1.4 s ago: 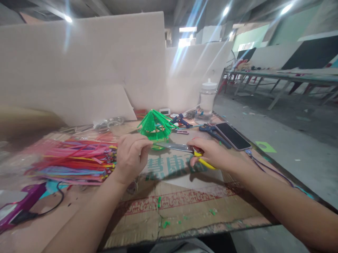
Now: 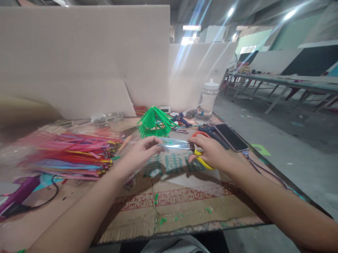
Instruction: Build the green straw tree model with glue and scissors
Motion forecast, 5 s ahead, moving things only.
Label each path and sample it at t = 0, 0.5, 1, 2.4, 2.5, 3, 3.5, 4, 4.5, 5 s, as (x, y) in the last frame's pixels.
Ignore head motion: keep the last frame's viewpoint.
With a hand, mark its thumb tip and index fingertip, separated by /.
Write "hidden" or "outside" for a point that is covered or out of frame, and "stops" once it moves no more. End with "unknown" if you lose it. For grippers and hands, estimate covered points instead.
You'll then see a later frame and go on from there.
scissors with red and yellow handles: (190, 147) (196, 141) (190, 145) (189, 147) (189, 147) (188, 148) (190, 145) (182, 156) stops
short green straw piece: (161, 144) (165, 142) (162, 137) hidden hidden hidden hidden hidden (162, 146) (159, 135)
left hand: (165, 147)/(163, 149) (163, 142)/(161, 147) (159, 139)/(158, 144) (166, 145)/(165, 148) (166, 146)/(165, 148) (167, 146)/(165, 148) (165, 145)/(162, 149) (149, 141)/(147, 146) (159, 147)/(156, 153) (147, 112)/(146, 111)
right hand: (186, 160)/(188, 145) (188, 149)/(190, 139) (186, 154)/(187, 143) (184, 158)/(186, 145) (184, 158)/(185, 145) (185, 157)/(185, 146) (185, 155)/(187, 146) (188, 160)/(176, 152) (166, 148)/(165, 150) (160, 136)/(160, 141)

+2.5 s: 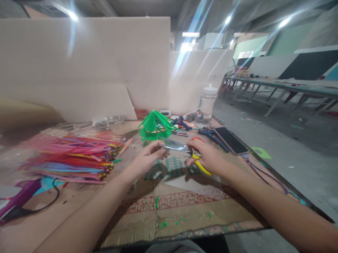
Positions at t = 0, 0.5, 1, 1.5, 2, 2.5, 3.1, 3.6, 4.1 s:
scissors with red and yellow handles: (189, 150) (189, 151) (190, 148) (182, 159) stops
short green straw piece: hidden hidden hidden hidden (163, 149) (159, 138) (163, 132) (161, 129) (162, 128)
left hand: (167, 149)/(165, 151) (168, 149)/(165, 151) (165, 147)/(162, 151) (150, 144)/(148, 149) (160, 150)/(157, 156) (148, 116)/(148, 115) (157, 119)/(155, 111) (158, 123)/(155, 112) (157, 125)/(155, 113)
right hand: (184, 161)/(185, 148) (185, 160)/(186, 149) (185, 158)/(187, 149) (188, 163)/(177, 155) (167, 151)/(165, 153) (160, 139)/(160, 144) (164, 133)/(164, 140) (161, 133)/(161, 139) (162, 128)/(162, 136)

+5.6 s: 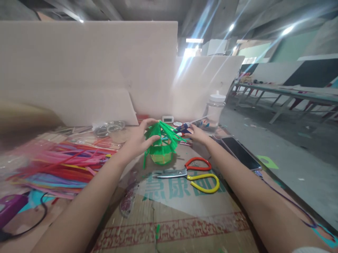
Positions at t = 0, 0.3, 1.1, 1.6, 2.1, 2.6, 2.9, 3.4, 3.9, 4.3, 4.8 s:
blue hot glue gun: (184, 129) (185, 129) (201, 120) (198, 126) (200, 126) (197, 132) (198, 131) (194, 132) (194, 132) (192, 135) (190, 138)
left hand: (159, 136)/(158, 123) (160, 137)/(162, 137) (161, 143)/(166, 136) (160, 142)/(165, 134) (159, 141)/(164, 138) (169, 139)/(170, 136) (146, 128)/(146, 129) (167, 139)/(167, 137) (133, 131)/(132, 134) (157, 130)/(155, 125) (158, 132)/(153, 128)
right hand: (185, 135)/(188, 127) (183, 135)/(184, 131) (195, 128)/(191, 126) (190, 133)/(190, 132) (191, 133)/(190, 132) (188, 140)/(188, 140) (189, 138)/(189, 139) (186, 143)/(184, 143) (190, 140)/(188, 143) (188, 143)/(192, 143) (184, 145)/(185, 141)

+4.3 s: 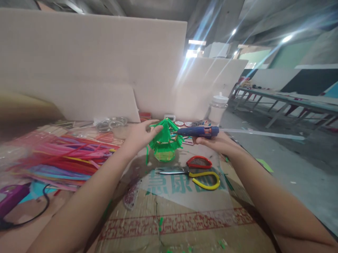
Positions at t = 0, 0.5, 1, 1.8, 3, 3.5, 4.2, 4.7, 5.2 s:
blue hot glue gun: (200, 131) (197, 134) (197, 136) (195, 138) (198, 132) (190, 127) (192, 136) stops
left hand: (163, 127)/(159, 122) (163, 129)/(158, 125) (163, 129)/(158, 125) (163, 129)/(158, 125) (163, 129)/(158, 125) (147, 111)/(152, 118) (151, 112)/(168, 116) (160, 115)/(180, 121) (189, 183)/(191, 182)
right hand: (193, 141)/(196, 141) (189, 142)/(189, 139) (189, 145)/(189, 138) (189, 148)/(191, 142) (190, 140)/(194, 136) (188, 131)/(189, 131) (194, 126)/(194, 126) (169, 138)/(166, 141) (203, 136)/(199, 134)

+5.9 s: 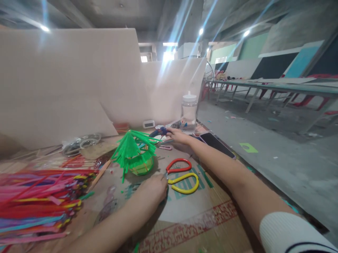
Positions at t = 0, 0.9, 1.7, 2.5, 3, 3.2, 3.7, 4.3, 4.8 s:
blue hot glue gun: (161, 131) (159, 130) (148, 135) stops
left hand: (162, 186)/(165, 190) (162, 188)/(164, 191) (125, 155)/(127, 157) (123, 145)/(129, 136) (130, 144)/(131, 128) (130, 144)/(132, 129) (132, 146)/(133, 130) (140, 156)/(133, 129) (138, 157)/(137, 143)
right hand: (166, 134)/(162, 132) (163, 135)/(163, 132) (146, 150)/(148, 154) (135, 156)/(142, 158) (136, 159)/(142, 162) (138, 158)/(142, 161) (137, 157)/(143, 160) (144, 152)/(144, 150) (146, 149)/(140, 143)

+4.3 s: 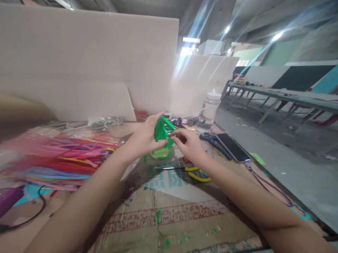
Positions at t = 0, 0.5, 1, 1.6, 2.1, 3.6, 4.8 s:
left hand: (167, 140)/(166, 115) (165, 141)/(166, 129) (163, 140)/(165, 127) (162, 140)/(165, 128) (162, 140)/(165, 129) (165, 138)/(166, 128) (166, 138)/(167, 115)
right hand: (172, 137)/(170, 136) (172, 135)/(168, 129) (168, 142)/(168, 137) (170, 142)/(167, 140) (169, 141)/(167, 140) (172, 137)/(168, 134) (190, 113)/(190, 122)

